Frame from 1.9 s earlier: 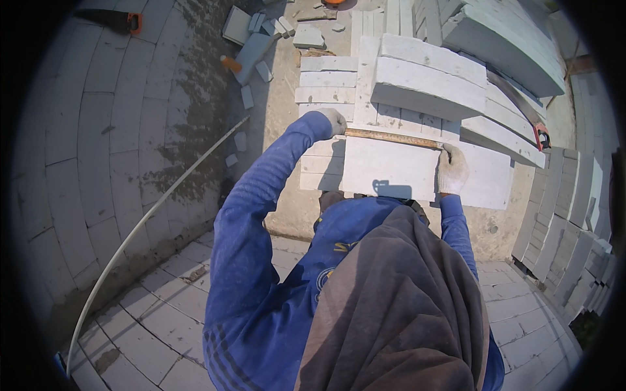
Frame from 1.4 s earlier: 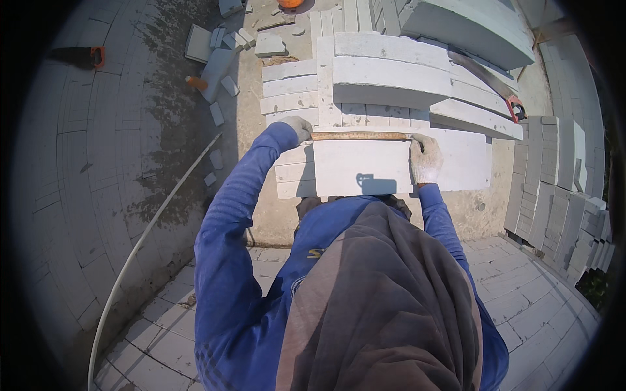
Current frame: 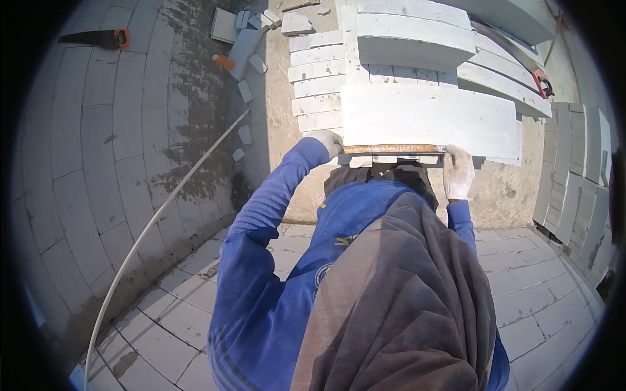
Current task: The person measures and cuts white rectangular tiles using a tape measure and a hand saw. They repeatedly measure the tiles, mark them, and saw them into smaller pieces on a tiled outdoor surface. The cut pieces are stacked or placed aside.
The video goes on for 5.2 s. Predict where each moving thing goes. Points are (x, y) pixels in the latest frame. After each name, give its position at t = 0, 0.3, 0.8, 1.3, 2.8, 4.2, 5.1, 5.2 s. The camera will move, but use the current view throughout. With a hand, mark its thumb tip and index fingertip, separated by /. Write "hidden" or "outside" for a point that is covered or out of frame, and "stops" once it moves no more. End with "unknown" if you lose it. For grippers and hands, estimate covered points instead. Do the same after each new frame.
yellow and black tape measure: (389, 150) (390, 149) (390, 147) (389, 150) (418, 3) stops
white rectangular block: (428, 120) (428, 120) (428, 120) (428, 120) (428, 120) (449, 125) stops
long hand saw with red handle: (516, 57) (516, 57) (516, 57) (516, 57) (518, 63) (547, 189) (457, 160) (458, 160)
left hand: (340, 150)/(340, 150) (341, 146)/(340, 146) (337, 147)/(334, 149) (334, 149)/(331, 149) (309, 131)/(292, 136) (409, 101)/(400, 82) (460, 96)/(441, 86) (461, 96)/(442, 85)
right hand: (448, 154)/(448, 148) (448, 157)/(448, 150) (445, 153)/(445, 147) (445, 160)/(443, 155) (537, 102)/(541, 104) (509, 210)/(505, 209) (428, 216)/(428, 224) (427, 221)/(427, 229)

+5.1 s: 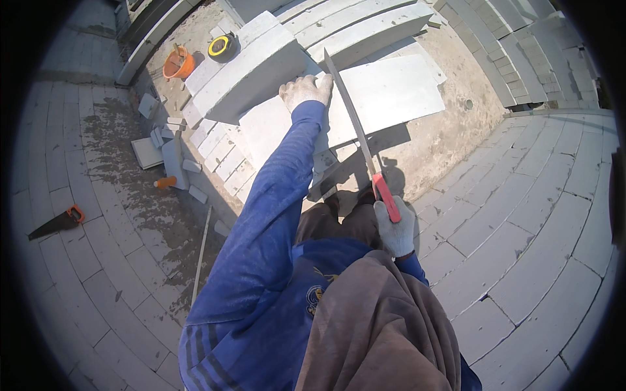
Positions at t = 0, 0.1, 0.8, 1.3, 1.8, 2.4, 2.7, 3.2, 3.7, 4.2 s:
long hand saw with red handle: (361, 137) (361, 137) (359, 144) (357, 132) (360, 139) (366, 161) (362, 148) (365, 155) (365, 153) (358, 132)
left hand: (330, 78)/(312, 83) (330, 77)/(312, 82) (317, 75)/(312, 83) stops
right hand: (377, 203)/(384, 208) (379, 209)/(387, 214) (380, 207)/(390, 210) (380, 215)/(386, 216) (379, 217)/(388, 223) (382, 219)/(389, 226) (379, 219)/(387, 225) (379, 211)/(387, 218) (378, 207)/(385, 212) (376, 196)/(380, 199)

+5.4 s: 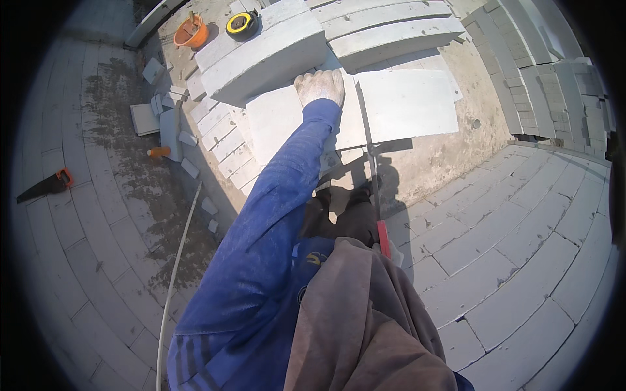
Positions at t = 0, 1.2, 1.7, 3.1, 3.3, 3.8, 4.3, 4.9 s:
white rectangular block: (353, 111) (354, 110) (354, 111) (352, 120) (356, 121) (338, 108) (339, 102) (341, 118)
long hand saw with red handle: (373, 168) (367, 133) (383, 133) (406, 15) stops
left hand: (335, 74)/(329, 81) (336, 73)/(330, 80) (336, 73)/(330, 82) (255, 167)/(254, 166) (236, 167)/(243, 168) (229, 156)/(227, 152) (210, 149)/(215, 147) (222, 132)/(220, 144)
right hand: (374, 225)/(379, 224) (372, 205)/(375, 207) (388, 221)/(394, 225) (448, 118)/(440, 116) (462, 108)/(455, 111) (443, 58)/(447, 65) (455, 60)/(442, 61) (417, 67)/(422, 82)

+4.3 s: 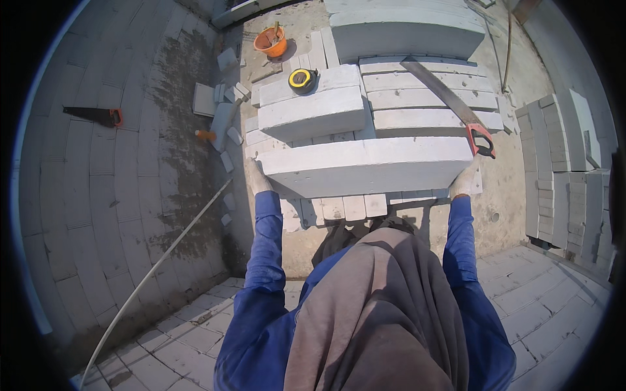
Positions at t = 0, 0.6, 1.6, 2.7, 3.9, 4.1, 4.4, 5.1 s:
yellow and black tape measure: (302, 81) (302, 81) (343, 210) (314, 174) (314, 162) stops
white rectangular block: (365, 166) (362, 180) (355, 182) stops
left hand: (248, 162)/(254, 161) (263, 154)/(258, 161) (342, 200)/(347, 194) (275, 178)/(277, 179) (281, 168)/(284, 168) (281, 167)/(286, 167) (283, 167)/(288, 166) (277, 168)/(281, 167)
right hand: (480, 158)/(471, 154) (445, 155)/(447, 168) (349, 207)/(352, 198) (371, 167)/(374, 161) (374, 157)/(378, 152) (375, 156)/(379, 152) (375, 157)/(380, 152) (371, 156)/(373, 151)

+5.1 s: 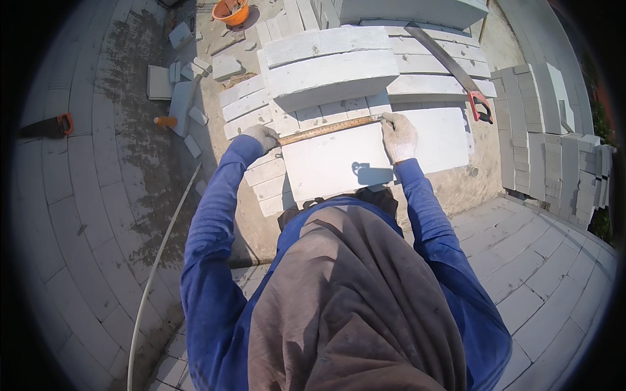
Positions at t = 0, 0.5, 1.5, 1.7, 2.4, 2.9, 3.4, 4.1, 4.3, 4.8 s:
yellow and black tape measure: (328, 129) (339, 187) (340, 187) (338, 186) (339, 188) (339, 185) (347, 195) (380, 111) (388, 91) (402, 51)
long hand saw with red handle: (455, 70) (455, 70) (455, 70) (455, 70) (455, 70) (455, 70) (455, 70) (455, 70) (452, 71) (490, 112)
left hand: (274, 144)/(277, 143) (285, 192)/(286, 190) (291, 191)/(292, 189) (287, 191)/(286, 192) (290, 192)/(291, 190) (290, 192)/(291, 190) (319, 202)/(309, 182) (417, 65)/(413, 58) (400, 53)/(398, 48) (388, 106)/(386, 93)
right hand: (387, 123)/(387, 117) (396, 179)/(398, 171) (397, 177)/(399, 169) (393, 177)/(396, 171) (398, 182)/(400, 175) (396, 173)/(398, 167) (380, 194)/(383, 188) (477, 133)/(486, 125) (472, 120)/(474, 114) (480, 162)/(479, 167)

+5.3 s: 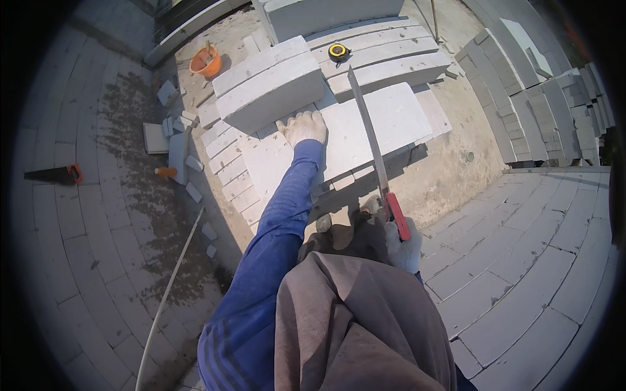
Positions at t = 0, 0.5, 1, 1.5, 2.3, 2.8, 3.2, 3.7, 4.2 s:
long hand saw with red handle: (378, 156) (359, 158) (353, 166) (354, 184) (356, 191) (357, 204) (357, 212) (358, 200) (353, 165)
left hand: (314, 113)/(309, 117) (337, 113)/(326, 116) (340, 111)/(325, 115) (329, 108)/(323, 114) stops
right hand: (389, 221)/(392, 223) (368, 227)/(376, 228) (358, 241)/(364, 243) (355, 249)/(364, 252) (357, 260)/(363, 265) (360, 262)/(365, 266) (358, 263)/(363, 266) (359, 258)/(366, 263) (357, 244)/(361, 246)

